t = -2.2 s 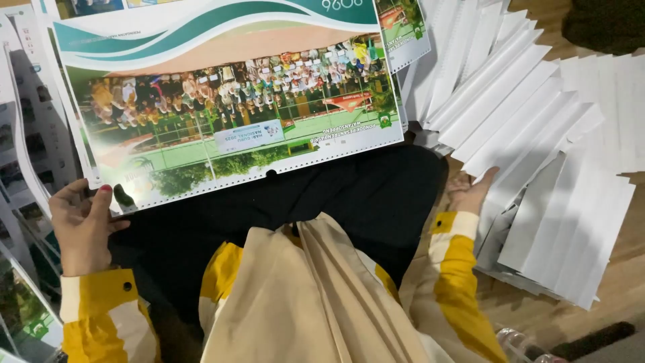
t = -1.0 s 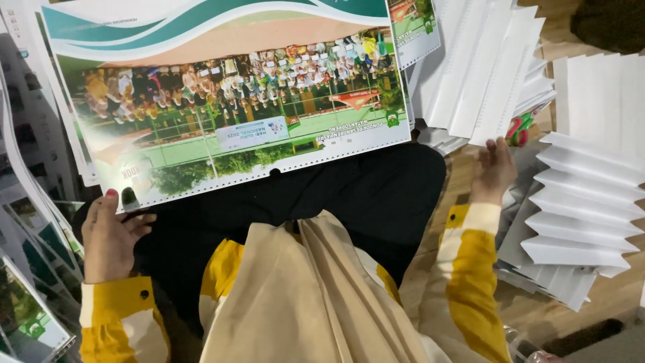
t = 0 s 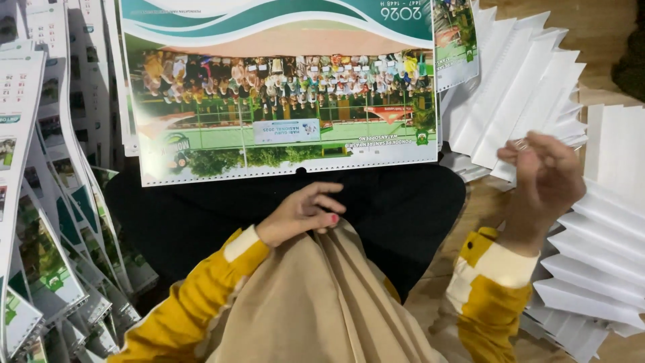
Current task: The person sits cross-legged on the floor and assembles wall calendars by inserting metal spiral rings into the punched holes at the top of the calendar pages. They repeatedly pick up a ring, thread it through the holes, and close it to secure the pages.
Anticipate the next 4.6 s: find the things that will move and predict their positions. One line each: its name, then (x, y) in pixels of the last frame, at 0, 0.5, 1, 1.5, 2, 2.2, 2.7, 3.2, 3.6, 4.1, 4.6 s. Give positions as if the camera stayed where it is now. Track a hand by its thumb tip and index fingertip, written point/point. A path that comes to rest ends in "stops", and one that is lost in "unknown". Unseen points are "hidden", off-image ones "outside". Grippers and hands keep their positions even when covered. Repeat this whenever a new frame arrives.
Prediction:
metal spiral binding ring: (520, 146) (365, 188) (372, 173) stops
left hand: (335, 220)/(341, 189) (344, 192)/(346, 179) (354, 176)/(355, 177) (342, 163)/(345, 174) (345, 164)/(345, 175) (345, 165)/(345, 175) (345, 168)/(349, 175) (344, 174)/(346, 176) (342, 171)/(346, 176) (344, 168)/(348, 175) (345, 168)/(341, 174)
right hand: (528, 144)/(534, 135) (431, 183)/(428, 176) (434, 165)/(428, 168) (427, 160)/(426, 166) (426, 163)/(422, 167) (426, 163)/(423, 167) (427, 165)/(424, 168) (429, 164)/(425, 168) (427, 165)/(424, 167) (427, 165)/(424, 169) (419, 164)/(420, 164)

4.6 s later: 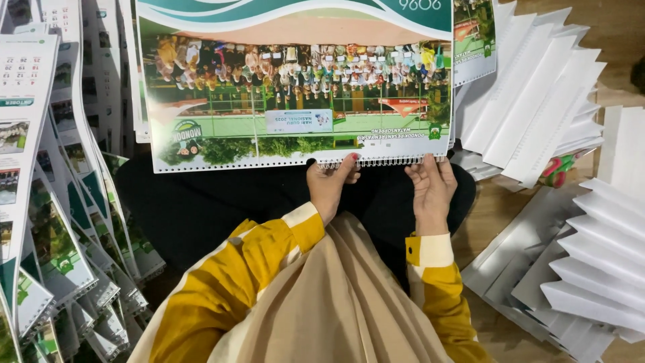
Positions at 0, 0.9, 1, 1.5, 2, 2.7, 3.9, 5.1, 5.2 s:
green 2026 wall calendar: (297, 73) (296, 71) (298, 72) (299, 73) (297, 72) (289, 77) (288, 74) (282, 74) (283, 73)
metal spiral binding ring: hidden hidden hidden hidden hidden hidden (275, 177) (222, 170) (223, 169)
left hand: (355, 156)/(350, 163) (354, 160)/(345, 163) (350, 162)/(345, 166) (349, 163)/(340, 169) (337, 160)/(324, 175) (342, 154)/(334, 167) (268, 211)/(267, 162) (193, 165)/(200, 173) (194, 164)/(201, 173)
right hand: (430, 155)/(431, 155) (397, 159)/(400, 156) (401, 160)/(402, 157) (413, 154)/(411, 158) (421, 154)/(421, 152) (522, 146)/(523, 143) (344, 177)/(345, 168) (282, 164)/(283, 168) (282, 162)/(283, 168)

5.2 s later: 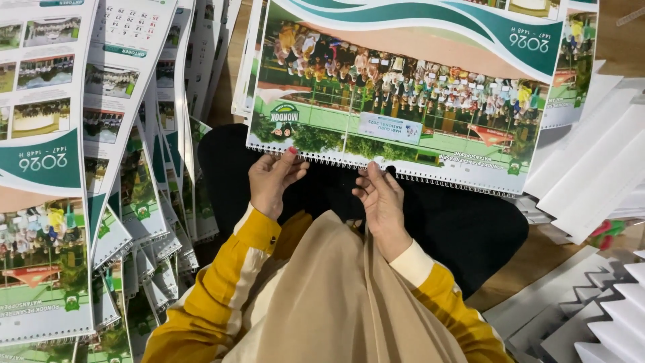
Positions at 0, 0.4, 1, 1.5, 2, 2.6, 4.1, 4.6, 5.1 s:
left hand: (292, 149)/(291, 159) (295, 146)/(291, 161) (286, 148)/(280, 156) (282, 150)/(277, 155) (265, 141)/(266, 155) (294, 147)/(287, 164) unknown
right hand: (373, 165)/(370, 171) (373, 163)/(371, 175) (369, 165)/(371, 173) (366, 168)/(373, 174) (369, 162)/(370, 175) (447, 173)/(448, 177) (302, 196)/(295, 162) (511, 158)/(528, 148) (529, 157)/(525, 153)

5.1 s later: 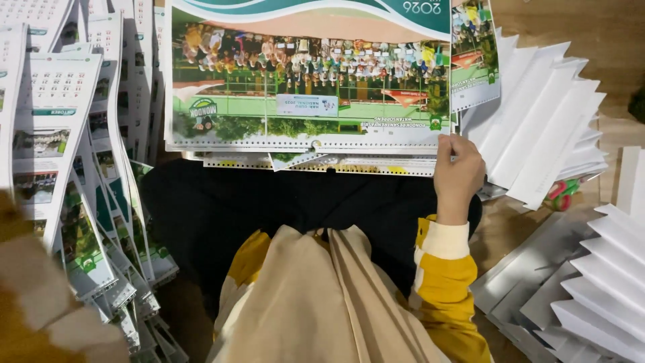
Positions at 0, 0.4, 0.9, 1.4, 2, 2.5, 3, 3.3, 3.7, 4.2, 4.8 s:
right hand: (447, 138)/(446, 135) (458, 136)/(454, 133) (479, 113)/(468, 102) (459, 134)/(456, 126) (471, 123)/(472, 108) (450, 125)/(476, 106) (427, 126)/(451, 118) (435, 129)/(432, 131) (437, 133)/(433, 155) (469, 135)/(449, 121) (453, 130)/(461, 125)

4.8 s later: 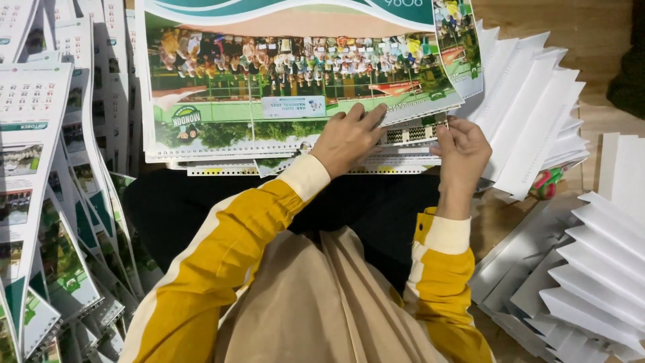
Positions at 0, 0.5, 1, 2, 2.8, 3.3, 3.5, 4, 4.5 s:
green 2026 wall calendar: (292, 66) (294, 66) (294, 65) (293, 78) (317, 153) (327, 143) (335, 73) (332, 10) (307, 88)
left hand: (376, 145)/(382, 126) (387, 141)/(388, 112) (381, 119)/(385, 103) (376, 126)/(407, 111) (86, 223)/(173, 190) (195, 146)/(194, 135) (163, 70)/(156, 53) (177, 57)/(116, 37) (186, 134)/(164, 104)
right hand: (442, 127)/(449, 122) (438, 126)/(455, 107) (421, 122)/(433, 112) (480, 131)/(434, 122) (449, 182)/(454, 150) (463, 123)/(473, 101) (515, 47)/(531, 34) (452, 83)/(503, 73) (435, 123)/(452, 99)

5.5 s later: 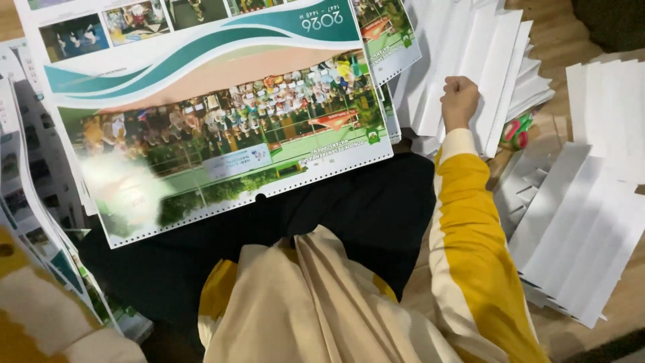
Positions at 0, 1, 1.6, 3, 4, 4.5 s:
metal spiral binding ring: hidden (354, 203) (341, 191) (338, 178) stops
right hand: (453, 85)/(448, 83) (435, 185)/(429, 180) (398, 174)/(395, 167) (387, 158)/(390, 163) (375, 162)/(378, 162) (372, 163)/(372, 165)

